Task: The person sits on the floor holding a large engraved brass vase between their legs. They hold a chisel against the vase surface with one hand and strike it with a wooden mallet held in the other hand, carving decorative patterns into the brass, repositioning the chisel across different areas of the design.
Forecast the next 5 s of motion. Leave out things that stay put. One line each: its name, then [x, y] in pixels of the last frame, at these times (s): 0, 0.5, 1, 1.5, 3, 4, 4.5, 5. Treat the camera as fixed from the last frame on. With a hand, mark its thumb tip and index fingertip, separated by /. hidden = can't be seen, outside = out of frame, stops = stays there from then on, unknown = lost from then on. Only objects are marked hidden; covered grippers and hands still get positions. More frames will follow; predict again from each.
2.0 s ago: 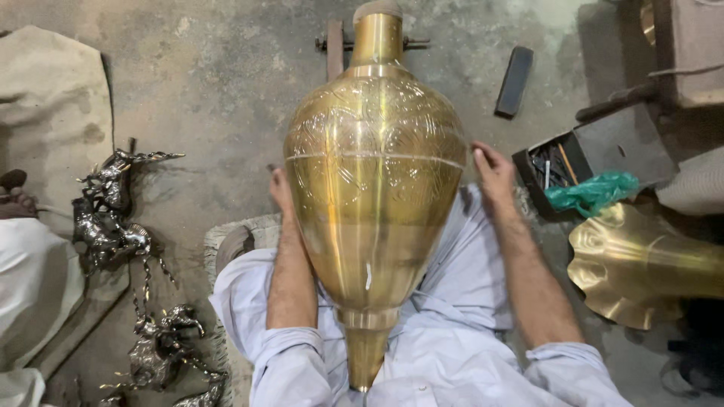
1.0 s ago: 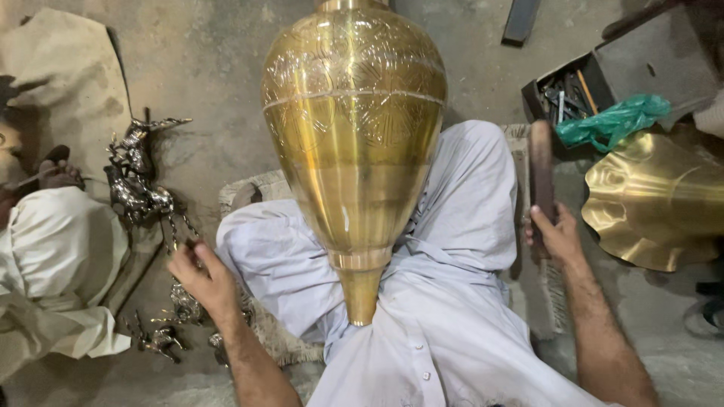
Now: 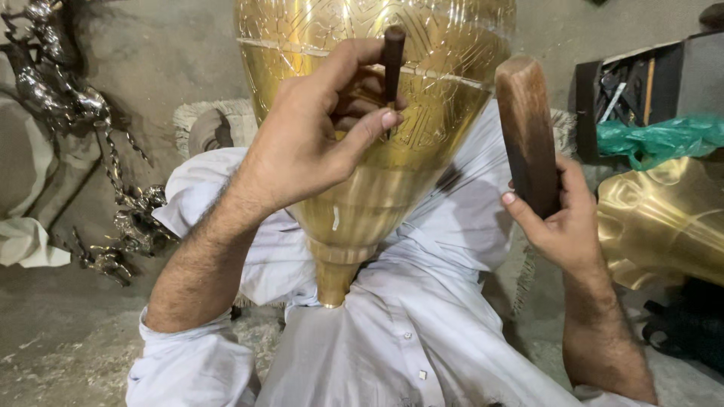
small dark metal chisel: [391, 77] [429, 93] [431, 98] hidden [328, 67] [456, 81] [444, 53] [406, 23]
flat wooden mallet stick: [529, 141] [529, 129] [650, 96] [514, 69] [576, 180] [619, 95] [593, 29] outside
left hand: [391, 118]/[386, 56] [411, 129]/[438, 71] [413, 131]/[439, 79] [393, 137]/[384, 102] [343, 106]/[329, 58] [411, 106]/[447, 70] [415, 78]/[450, 39] [390, 68]/[401, 10]
right hand: [508, 198]/[535, 160] [536, 178]/[560, 115] [555, 137]/[589, 59] [539, 112]/[547, 44] [508, 177]/[538, 161] [528, 148]/[576, 131] [551, 124]/[608, 95] [561, 62]/outside

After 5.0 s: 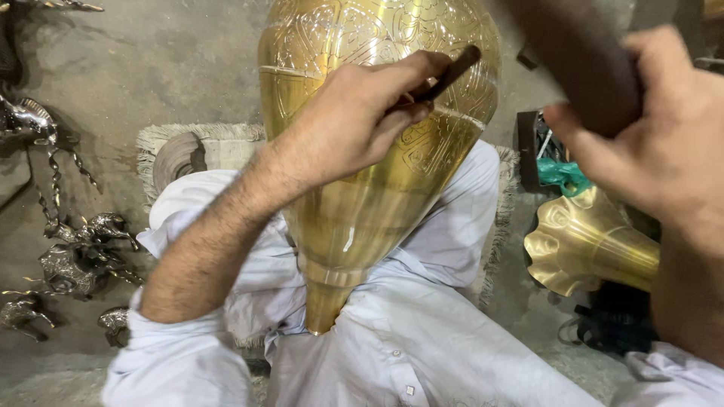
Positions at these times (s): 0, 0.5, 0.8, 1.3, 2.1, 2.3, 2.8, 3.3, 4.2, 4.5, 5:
small dark metal chisel: [443, 79] [401, 75] [376, 96] [384, 85] [398, 66] [446, 117] [450, 152] [442, 161] [487, 174] [469, 154] [455, 162]
flat wooden mallet stick: [571, 51] [507, 21] [391, 56] [338, 101] [489, 208] [497, 202] [479, 197] [547, 162] [528, 204] [488, 193] [555, 163]
left hand: [423, 112]/[442, 69] [395, 104]/[395, 57] [390, 113]/[373, 88] [387, 122]/[358, 99] [404, 106]/[407, 52] [439, 150]/[448, 101] [447, 171]/[460, 135] [441, 174]/[455, 145] [459, 172]/[485, 160] [461, 175]/[481, 141] [447, 178]/[459, 146]
right hand: [553, 120]/[608, 65] [544, 74]/[564, 11] [550, 77]/[534, 32] [510, 93]/[519, 71] [464, 228]/[474, 216] [470, 226]/[480, 214] [476, 233]/[503, 189] [580, 192]/[601, 159] [501, 226]/[541, 197] [488, 228]/[513, 184] [580, 199]/[606, 164]

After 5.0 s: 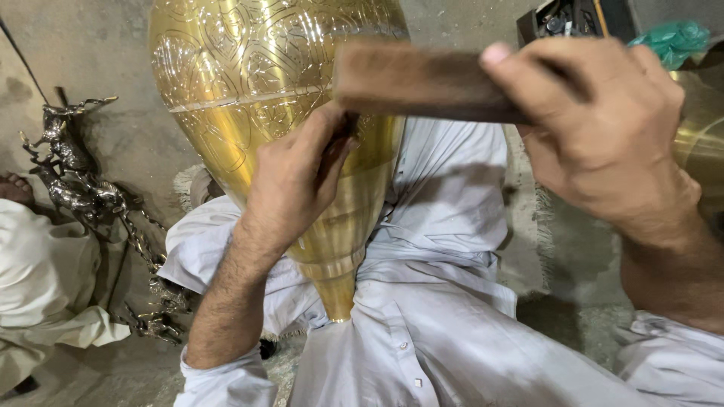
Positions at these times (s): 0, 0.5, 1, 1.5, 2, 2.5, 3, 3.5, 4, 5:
large engraved brass vase: [294, 127] [294, 127] [294, 127] [294, 127] [294, 127] [294, 127] [294, 127] [294, 127] [336, 108] [327, 116]
small dark metal chisel: [348, 124] [325, 156] [244, 172] [149, 191] [157, 213] [162, 224] [172, 219] [178, 202] [160, 105] [226, 75]
flat wooden mallet stick: [452, 85] [410, 178] [454, 109] [422, 216] [434, 234] stops
left hand: [351, 144]/[342, 107] [348, 180]/[332, 146] [271, 168]/[239, 162] [170, 185]/[138, 186] [170, 206]/[144, 207] [177, 218]/[155, 219] [187, 213]/[164, 213] [192, 198]/[169, 195] [156, 107]/[173, 105] [228, 78]/[243, 79]
right hand: [523, 115]/[499, 65] [463, 174]/[423, 125] [492, 168]/[499, 99] [433, 256]/[434, 202] [366, 399]/[426, 383] outside outside/[491, 406] [510, 76]/[488, 80] [432, 42]/[426, 35] [416, 55]/[411, 44]

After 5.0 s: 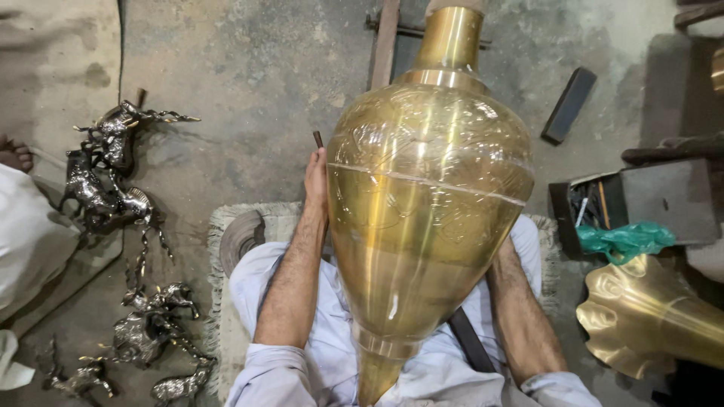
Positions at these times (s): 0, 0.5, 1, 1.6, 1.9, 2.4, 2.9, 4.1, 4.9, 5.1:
small dark metal chisel: [320, 147] [322, 148] [295, 147] [268, 187] [371, 213] [480, 212] [453, 242] [528, 195] [541, 200] [545, 205]
flat wooden mallet stick: [468, 339] [468, 339] [468, 339] [516, 331] [535, 286] [556, 250] [619, 231] [659, 181] [605, 200] [586, 215]
left hand: [321, 150]/[332, 154] [324, 149]/[334, 151] [300, 146]/[304, 143] [279, 188]/[265, 177] [386, 228]/[374, 203] [491, 222]/[486, 203] [466, 230]/[462, 214] [516, 215]/[536, 180] [522, 217]/[543, 196] [523, 222]/[550, 196]
right hand: [475, 188]/[472, 179] [482, 184]/[479, 173] [505, 264]/[505, 261] [519, 341]/[515, 310] [518, 318]/[527, 285] [552, 292]/[575, 248] [652, 262]/[678, 226] [625, 228]/[685, 178] [596, 240]/[647, 199] [576, 251]/[624, 216]

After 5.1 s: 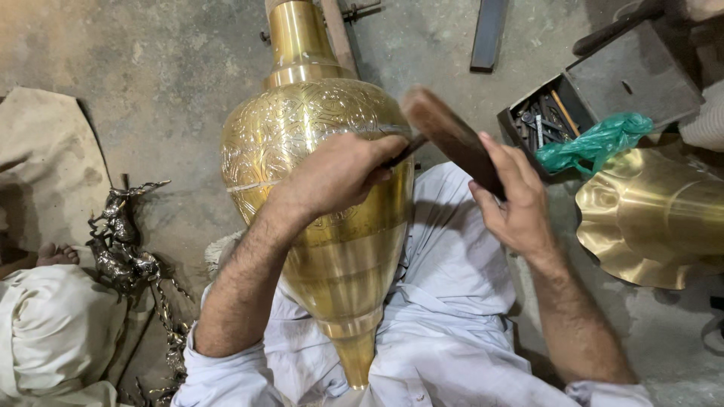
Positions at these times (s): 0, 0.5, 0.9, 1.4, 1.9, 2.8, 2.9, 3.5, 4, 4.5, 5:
large engraved brass vase: [324, 203] [324, 203] [324, 203] [324, 203] [324, 203] [324, 203] [324, 203] [346, 193] [348, 194] [321, 202] [321, 202]
small dark metal chisel: [404, 153] [419, 171] [421, 185] [341, 168] [339, 185] [185, 228] [194, 228] [256, 183] [267, 177] [207, 191] [307, 74]
flat wooden mallet stick: [458, 145] [478, 199] [473, 211] [469, 198] [439, 136] [430, 291] [437, 295] [448, 304] [448, 304] [437, 291] [547, 210]
left hand: [389, 176]/[406, 141] [394, 182]/[423, 166] [397, 185]/[429, 182] [350, 182]/[338, 153] [353, 192]/[344, 176] [200, 227]/[182, 218] [205, 226]/[197, 216] [257, 182]/[267, 180] [272, 180]/[280, 177] [213, 191]/[206, 180] [308, 107]/[318, 72]
right hand: [473, 182]/[500, 130] [459, 230]/[489, 195] [455, 241]/[490, 211] [462, 237]/[479, 196] [479, 180]/[472, 126] [440, 324]/[437, 277] [439, 306]/[436, 268] [422, 126]/[401, 129] [432, 129]/[409, 131] [433, 280]/[438, 259] [534, 244]/[539, 204]

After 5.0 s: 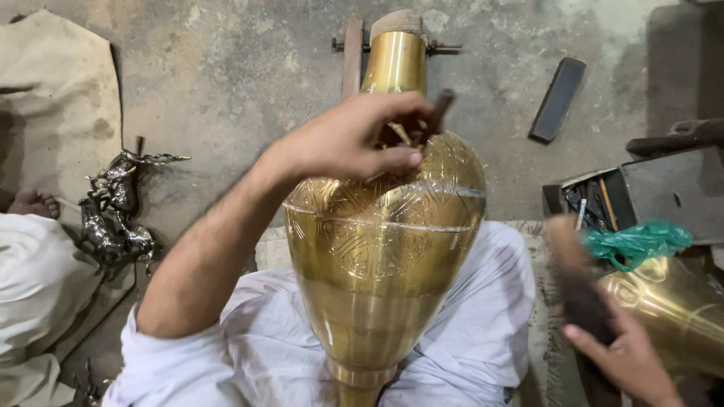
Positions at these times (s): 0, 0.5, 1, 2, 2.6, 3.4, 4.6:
small dark metal chisel: [431, 124] [456, 155] [457, 160] [430, 115] [378, 129] [394, 118] [333, 166]
flat wooden mallet stick: [583, 300] [511, 203] [567, 171] [534, 128] [451, 32] [455, 41] [600, 138]
left hand: [422, 158]/[441, 125] [433, 173]/[471, 156] [434, 175]/[472, 165] [420, 145]/[433, 109] [393, 145]/[378, 117] [402, 141]/[399, 111] [356, 179]/[344, 152]
right hand: [564, 330]/[574, 290] [512, 247]/[530, 187] [539, 220]/[588, 163] [551, 183]/[558, 104] [546, 79]/outside [534, 68]/outside [578, 196]/[611, 112]

